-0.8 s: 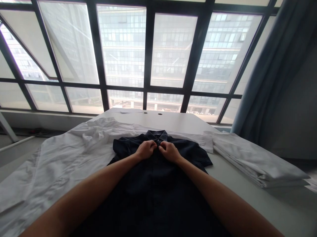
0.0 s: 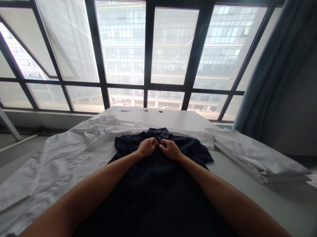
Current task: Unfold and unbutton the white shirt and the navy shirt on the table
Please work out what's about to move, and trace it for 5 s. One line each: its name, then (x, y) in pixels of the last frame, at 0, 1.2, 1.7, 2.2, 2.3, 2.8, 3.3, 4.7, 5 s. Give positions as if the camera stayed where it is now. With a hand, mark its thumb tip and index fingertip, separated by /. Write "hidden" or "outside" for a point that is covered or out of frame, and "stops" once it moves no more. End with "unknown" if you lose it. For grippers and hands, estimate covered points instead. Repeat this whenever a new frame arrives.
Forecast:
navy shirt: (157, 180) (157, 181) (157, 181) (156, 181) (156, 181) (156, 181) (155, 181) (73, 153) (72, 152)
left hand: (157, 143)/(158, 144) (156, 143)/(160, 143) (158, 146)/(161, 145) (158, 146)/(158, 144) (158, 146)/(158, 144) (157, 145)/(158, 144) (153, 136)/(155, 135) (81, 85)/(75, 73) unknown
right hand: (159, 145)/(161, 147) (163, 145)/(160, 140) (164, 146)/(161, 145) (161, 145)/(160, 144) (161, 145)/(160, 143) (162, 145)/(162, 140) (163, 144)/(162, 140) (139, 117)/(143, 110) (148, 139)/(152, 130)

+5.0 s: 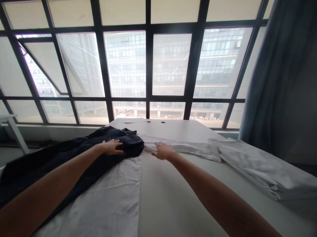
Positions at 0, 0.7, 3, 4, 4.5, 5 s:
navy shirt: (78, 170) (70, 168) stops
white shirt: (267, 167) (267, 167) (167, 177) (161, 201) (163, 213) (178, 205)
right hand: (151, 152)/(155, 143) (191, 148)/(199, 144) (176, 159)/(174, 153) unknown

